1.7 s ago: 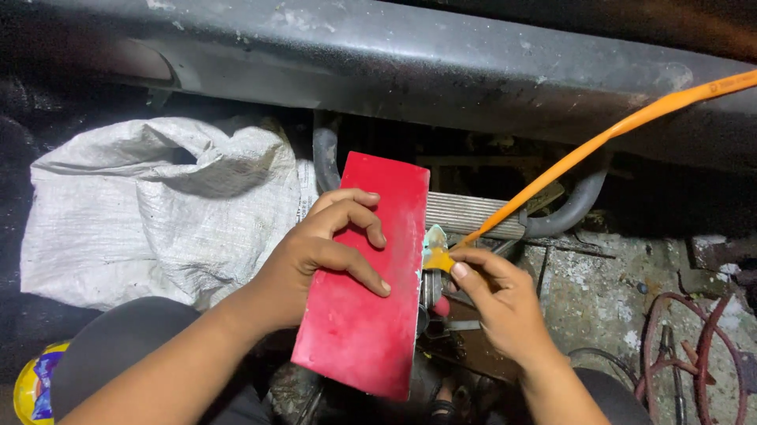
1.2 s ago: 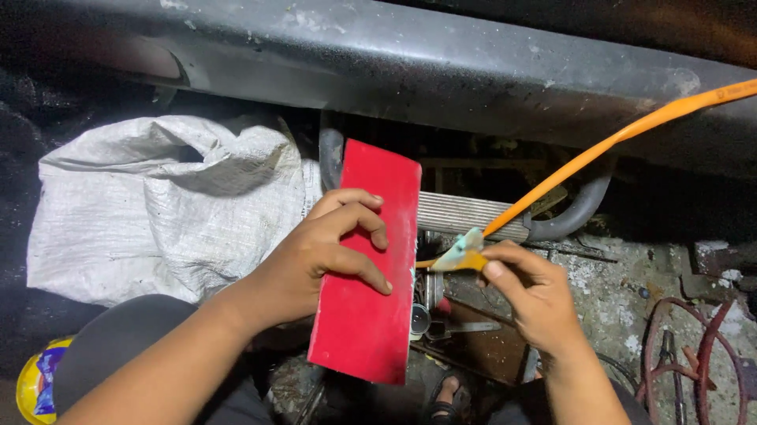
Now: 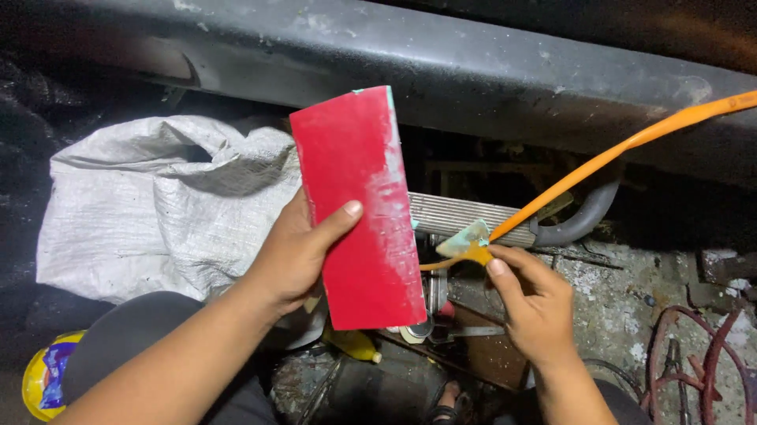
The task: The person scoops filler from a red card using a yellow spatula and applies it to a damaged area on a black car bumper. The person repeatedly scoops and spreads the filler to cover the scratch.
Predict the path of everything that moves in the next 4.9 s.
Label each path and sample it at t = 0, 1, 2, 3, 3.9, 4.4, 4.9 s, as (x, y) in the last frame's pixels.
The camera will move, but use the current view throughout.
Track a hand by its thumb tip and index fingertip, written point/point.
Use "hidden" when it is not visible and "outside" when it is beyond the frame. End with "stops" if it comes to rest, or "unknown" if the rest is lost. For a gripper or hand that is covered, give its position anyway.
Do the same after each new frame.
red rectangular card: (361, 213) (389, 263) (415, 249) (361, 221) (392, 259) (374, 262) (360, 265)
yellow spatula: (477, 251) (456, 256) (445, 260) (480, 250) (479, 253) (461, 266) (480, 256)
left hand: (357, 207)/(358, 184) (388, 241)/(391, 224) (373, 273)/(412, 243) (352, 206)/(354, 182) (390, 243)/(393, 222) (373, 224)/(387, 199) (369, 267)/(376, 249)
right hand: (492, 267)/(486, 248) (473, 278)/(475, 254) (458, 266)/(441, 261) (492, 266)/(487, 248) (494, 263)/(475, 250) (486, 277)/(472, 260) (500, 265)/(488, 254)

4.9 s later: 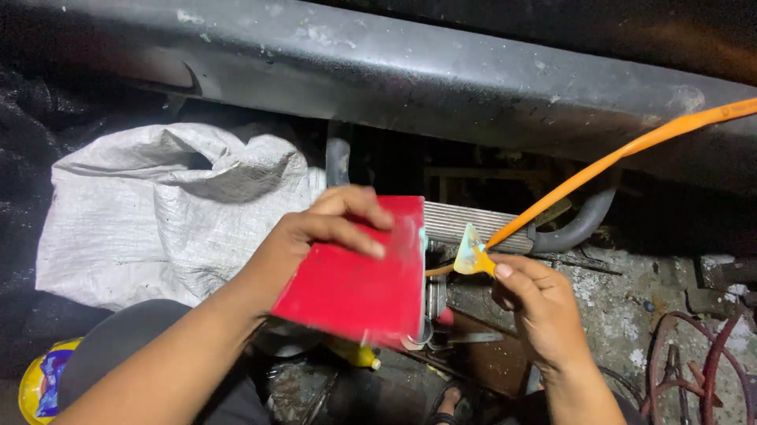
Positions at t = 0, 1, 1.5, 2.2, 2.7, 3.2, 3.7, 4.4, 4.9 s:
red rectangular card: (361, 269) (393, 203) (360, 206) (387, 254) (417, 284) (390, 250) (375, 229) (393, 289) (401, 258)
yellow spatula: (480, 261) (479, 262) (461, 254) (454, 259) (466, 257) (528, 238) (464, 273) (512, 253) (500, 266)
left hand: (369, 271)/(376, 253) (316, 199)/(330, 171) (382, 243)/(379, 215) (409, 285)/(393, 292) (419, 299)/(428, 282) (380, 255)/(399, 231) (389, 257)/(390, 242) (385, 267)/(404, 254) (379, 252)/(413, 244)
right hand: (500, 270)/(488, 259) (452, 283)/(444, 267) (470, 267)/(458, 266) (462, 269)/(448, 275) (474, 265)/(452, 260) (523, 264)/(508, 272) (476, 278)/(468, 293) (518, 261)/(502, 287) (441, 304)/(476, 308)

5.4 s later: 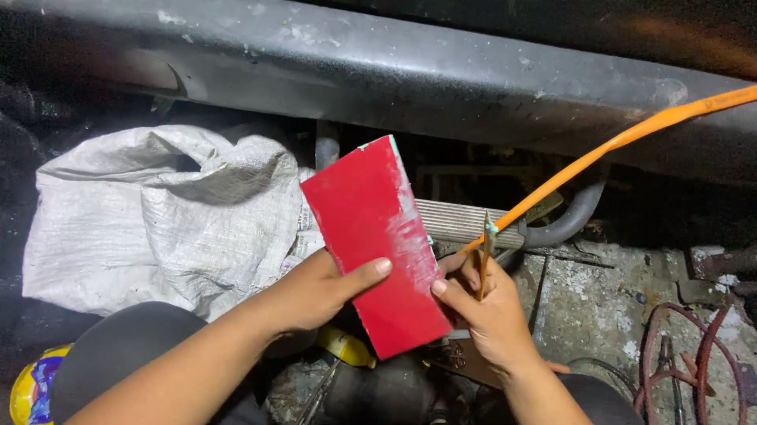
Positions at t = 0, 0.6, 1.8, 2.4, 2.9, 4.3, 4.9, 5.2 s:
red rectangular card: (378, 246) (372, 231) (389, 267) (379, 262) (370, 251) (391, 288) (370, 277) (383, 248)
yellow spatula: (487, 250) (440, 260) (442, 265) (446, 264) (446, 259) (481, 270) (484, 272) (470, 284)
left hand: (384, 265)/(404, 259) (386, 264)/(390, 261) (381, 254)/(393, 223) (368, 241)/(376, 207) (350, 225)/(364, 192) (389, 296)/(410, 266) (373, 257)/(392, 252) (383, 261)/(383, 235)
right hand: (435, 281)/(441, 270) (440, 272)/(456, 293) (461, 287)/(451, 262) (470, 281)/(451, 263) (473, 274)/(451, 259) (495, 280)/(485, 263) (499, 274)/(486, 268) (482, 279)/(474, 272)

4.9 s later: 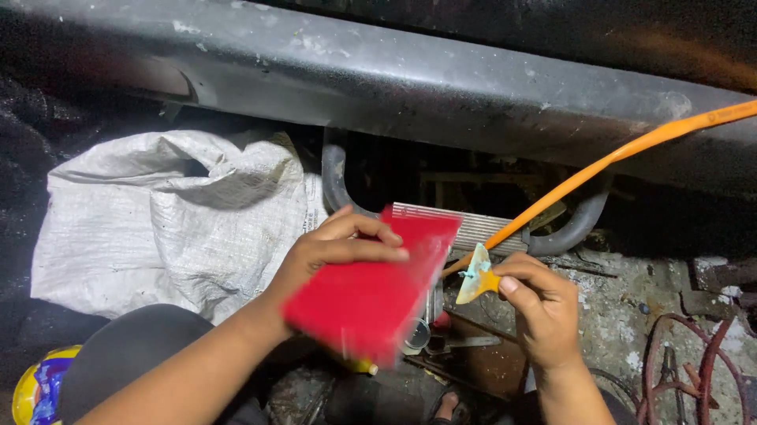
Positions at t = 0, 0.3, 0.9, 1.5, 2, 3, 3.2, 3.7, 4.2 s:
red rectangular card: (376, 283) (388, 254) (392, 286) (392, 293) (366, 224) (397, 253) (403, 258) (408, 268) (420, 281)
yellow spatula: (487, 280) (474, 291) (457, 282) (451, 279) (499, 257) (438, 268) (439, 268) (436, 271) (437, 283)
left hand: (380, 264)/(398, 258) (388, 267)/(388, 241) (394, 267)/(395, 230) (390, 259)/(396, 222) (361, 231)/(366, 201) (403, 285)/(399, 291) (405, 285)/(400, 288) (407, 296)/(417, 248) (412, 303)/(419, 255)
right hand: (502, 282)/(490, 275) (486, 286)/(477, 279) (468, 283)/(469, 279) (465, 292)/(455, 270) (512, 271)/(510, 256) (450, 275)/(433, 274) (451, 274)/(434, 275) (447, 277)/(430, 279) (441, 277)/(421, 288)

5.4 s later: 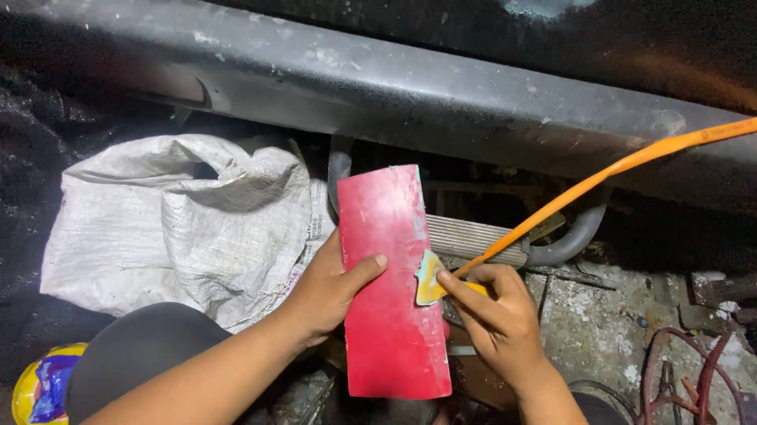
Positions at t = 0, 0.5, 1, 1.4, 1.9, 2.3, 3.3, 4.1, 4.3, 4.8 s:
red rectangular card: (392, 283) (389, 279) (367, 223) (384, 250) (404, 266) (398, 297) (399, 259) (390, 261) (396, 289) (373, 231)
yellow spatula: (442, 283) (448, 282) (475, 268) (451, 269) (455, 269) (446, 283) (442, 271) (460, 271) (443, 279) (478, 263)
left hand: (385, 256)/(383, 225) (382, 255)/(379, 223) (369, 249)/(379, 241) (394, 280)/(384, 303) (406, 294)/(405, 291) (390, 263)/(393, 229) (400, 282)/(402, 270) (394, 261)/(398, 269) (387, 263)/(390, 241) (371, 241)/(384, 226)
right hand: (455, 295)/(445, 273) (471, 292)/(451, 275) (488, 279)/(476, 270) (462, 278)/(451, 271) (467, 278)/(453, 272) (458, 294)/(450, 271) (453, 277)/(438, 280) (471, 284)/(466, 268) (457, 293)/(450, 270) (492, 275)/(483, 263)

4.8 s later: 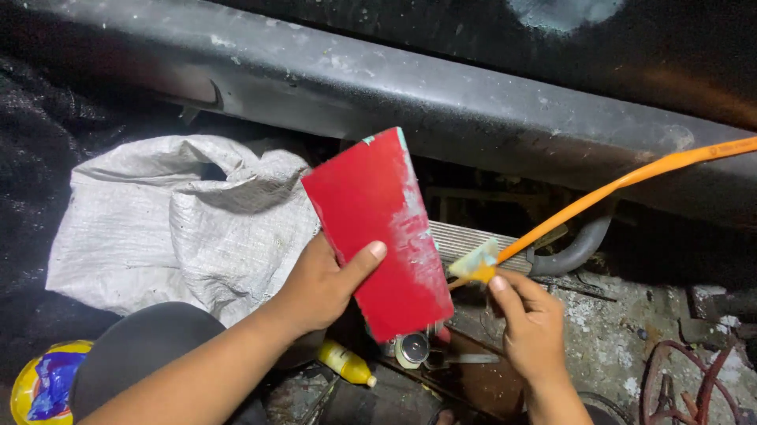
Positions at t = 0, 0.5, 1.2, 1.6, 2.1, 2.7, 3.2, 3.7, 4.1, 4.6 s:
red rectangular card: (381, 236) (393, 296) (388, 296) (387, 251) (393, 285) (396, 245) (409, 250) (388, 289) (378, 236) (396, 253)
yellow spatula: (483, 270) (487, 285) (457, 307) (482, 287) (457, 286) (465, 285) (453, 286) (452, 280) (471, 273) (449, 301)
left hand: (379, 246)/(391, 231) (399, 299)/(413, 311) (401, 301)/(410, 303) (386, 252)/(388, 237) (386, 253)/(386, 223) (390, 262)/(395, 242) (398, 272)/(402, 260) (389, 252)/(394, 219) (372, 230)/(372, 203) (385, 253)/(392, 223)
right hand: (496, 283)/(487, 270) (501, 291)/(494, 279) (464, 306)/(460, 303) (493, 303)/(489, 285) (480, 299)/(464, 282) (478, 292)/(471, 280) (463, 294)/(451, 287) (471, 299)/(462, 279) (486, 284)/(479, 270) (456, 300)/(439, 310)

